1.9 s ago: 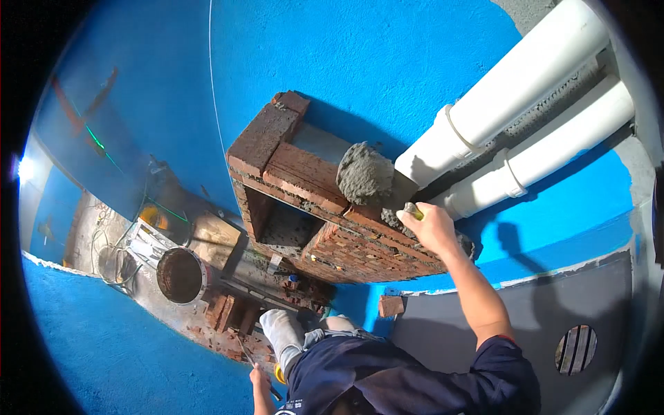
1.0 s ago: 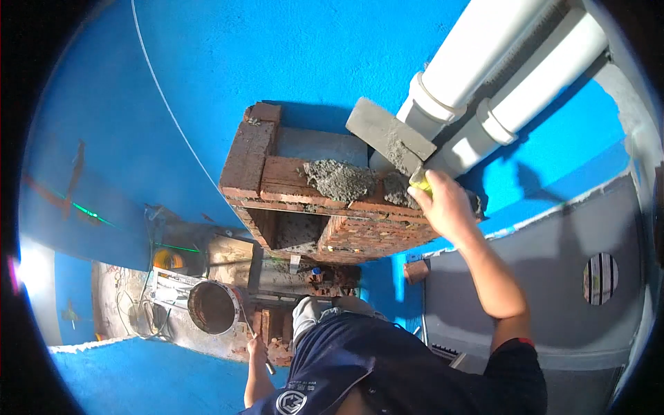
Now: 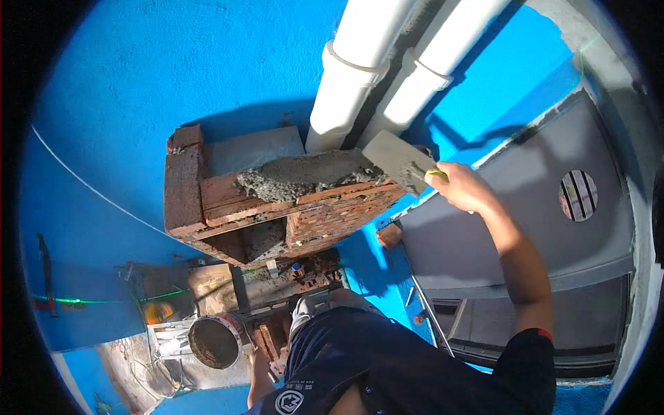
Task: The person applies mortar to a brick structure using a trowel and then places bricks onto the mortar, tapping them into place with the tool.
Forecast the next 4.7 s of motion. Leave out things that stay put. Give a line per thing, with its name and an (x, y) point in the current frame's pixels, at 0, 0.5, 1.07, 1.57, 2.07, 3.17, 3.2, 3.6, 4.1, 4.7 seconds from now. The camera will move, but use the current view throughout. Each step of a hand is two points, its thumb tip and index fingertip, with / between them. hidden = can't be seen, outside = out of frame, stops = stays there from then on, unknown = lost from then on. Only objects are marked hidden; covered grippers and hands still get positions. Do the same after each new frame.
wide trowel with yellow-green handle: (405, 166) (407, 139) (282, 170) (277, 235) (314, 226) (413, 179) (415, 173) (460, 166) (422, 180) (272, 205)
right hand: (427, 179)/(439, 184) (438, 168)/(442, 164) (321, 204)/(321, 199) (328, 258)/(323, 250) (355, 248)/(353, 239) (432, 217)/(427, 212) (435, 213)/(429, 208) (465, 200)/(460, 201) (449, 190)/(445, 198) (303, 224)/(317, 230)

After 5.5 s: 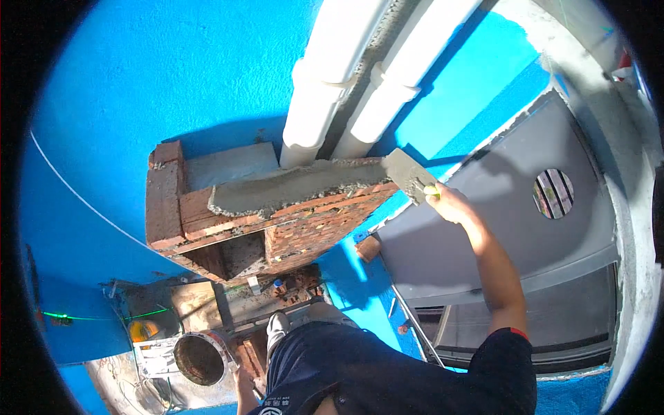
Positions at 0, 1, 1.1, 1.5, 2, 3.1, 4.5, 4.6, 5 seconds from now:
wide trowel with yellow-green handle: (411, 177) (345, 166) (319, 170) (296, 160) (269, 179) (364, 202) (388, 182) (370, 188) (407, 180)
left hand: (242, 367)/(245, 372) (240, 363)/(244, 369) (242, 366)/(245, 372) (243, 371)/(247, 377) (242, 362)/(243, 369) (236, 368)/(240, 377) (232, 363)/(235, 373) stops
right hand: (427, 196)/(430, 190) (376, 191)/(371, 188) (354, 198)/(350, 193) (327, 190)/(324, 183) (310, 232)/(308, 217) (389, 223)/(387, 224) (403, 200)/(406, 207) (390, 206)/(392, 214) (427, 188)/(430, 198)

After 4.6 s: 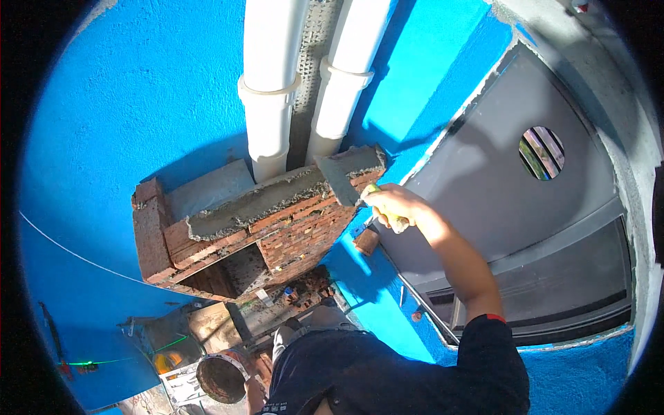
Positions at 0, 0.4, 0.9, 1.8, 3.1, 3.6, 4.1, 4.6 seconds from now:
wide trowel with yellow-green handle: (342, 185) (381, 168) (361, 158) (373, 195) (239, 254) (260, 189) (203, 252) (222, 200)
narrow metal brick knife: (246, 372) (245, 370) (247, 378) (239, 365) (256, 374) (293, 398) (298, 386) (298, 394)
left hand: (249, 374)/(254, 383) (249, 372)/(254, 382) (250, 380)/(256, 389) (242, 365)/(247, 374) (262, 376)/(268, 381) (297, 395)/(307, 398) (304, 385)/(315, 386) (304, 394)/(314, 393)
right hand: (366, 200)/(370, 207) (404, 173)/(409, 183) (376, 146)/(381, 155) (369, 222)/(368, 225) (256, 297)/(256, 291) (302, 177)/(300, 199) (230, 239)/(235, 259) (247, 167)/(260, 189)

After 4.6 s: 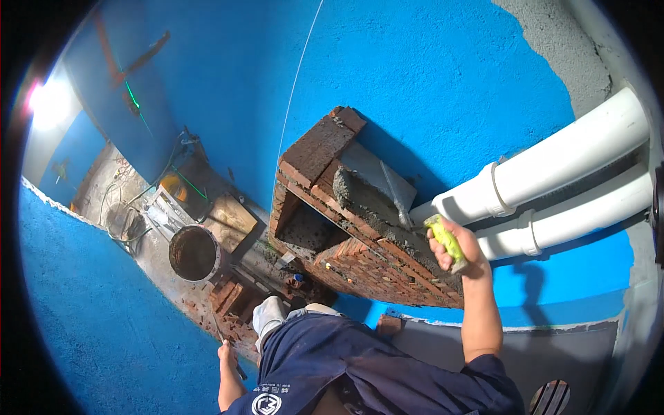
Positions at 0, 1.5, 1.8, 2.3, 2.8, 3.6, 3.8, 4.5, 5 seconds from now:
wide trowel with yellow-green handle: (404, 207) (412, 216) (381, 223) (250, 242) (202, 245) (196, 255) (197, 256) (280, 247) (345, 159)
narrow metal brick knife: (220, 332) (244, 372) (240, 374) (222, 359) (325, 397) (302, 388) (288, 396) (214, 297) (287, 120)
left hand: (223, 338)/(230, 347) (249, 377)/(260, 384) (244, 376)/(252, 383) (232, 367)/(242, 372) (332, 394)/(340, 394) (304, 382)/(312, 384) (291, 384)/(299, 387) (218, 314)/(222, 326) (264, 144)/(268, 145)
right hand: (443, 217)/(430, 235) (429, 253)/(436, 252) (406, 264)/(419, 247) (277, 266)/(281, 252) (210, 245)/(214, 243) (201, 253)/(209, 250) (206, 255)/(214, 254) (303, 277)/(303, 287) (315, 199)/(317, 199)

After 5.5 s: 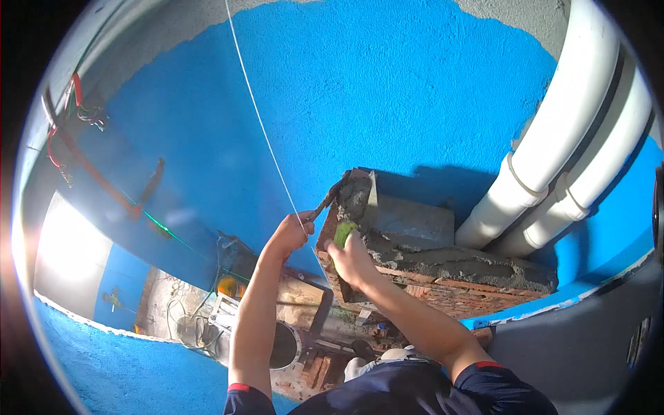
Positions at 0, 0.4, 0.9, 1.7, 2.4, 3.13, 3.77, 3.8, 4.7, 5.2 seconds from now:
wide trowel with yellow-green handle: (365, 211) (354, 244) (370, 208) (383, 158) (377, 162) (374, 164) (337, 156) (337, 157) (352, 184) (385, 165)
narrow metal brick knife: (329, 198) (319, 212) (308, 219) (325, 198) (323, 198) (319, 201) (305, 215) (307, 217) (295, 400) (310, 414)
left hand: (312, 228)/(317, 219) (302, 242)/(307, 235) (297, 250)/(301, 236) (311, 226)/(314, 225) (313, 229)/(316, 221) (308, 232)/(313, 227) (298, 246)/(302, 238) (299, 251)/(303, 243) (305, 407)/(308, 408) (320, 407)/(322, 409)
right hand: (327, 247)/(339, 245) (337, 315)/(349, 283) (406, 245)/(418, 231) (405, 182)/(415, 174) (400, 188)/(410, 180) (395, 194)/(402, 182) (370, 167)/(369, 162) (366, 165)/(366, 160) (397, 179)/(397, 178) (419, 185)/(414, 178)

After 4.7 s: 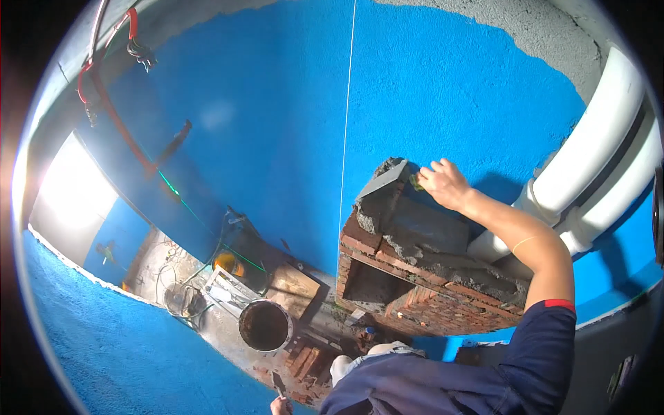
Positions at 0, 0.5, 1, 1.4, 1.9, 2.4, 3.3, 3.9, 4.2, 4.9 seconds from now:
wide trowel with yellow-green handle: (388, 178) (420, 168) (410, 187) (406, 169) (425, 175) (412, 204) (375, 204) (392, 189) (400, 218) (436, 200)
narrow metal brick knife: (278, 385) (290, 402) (287, 401) (290, 403) (300, 403) (297, 403) (302, 408) (297, 406) (301, 404) (294, 401)
left hand: (286, 394)/(289, 395) (301, 397)/(303, 398) (294, 406)/(296, 408) (294, 411)/(296, 413) (305, 414)/outside (304, 413)/(305, 414) outside outside outside/(308, 414) (300, 413)/(301, 414)
right hand: (430, 183)/(430, 182) (448, 192)/(443, 186) (445, 216)/(440, 205) (434, 192)/(432, 185) (453, 206)/(449, 196) (447, 244)/(442, 230) (422, 215)/(413, 203) (426, 211)/(430, 201) (430, 225)/(440, 223) (464, 197)/(455, 212)

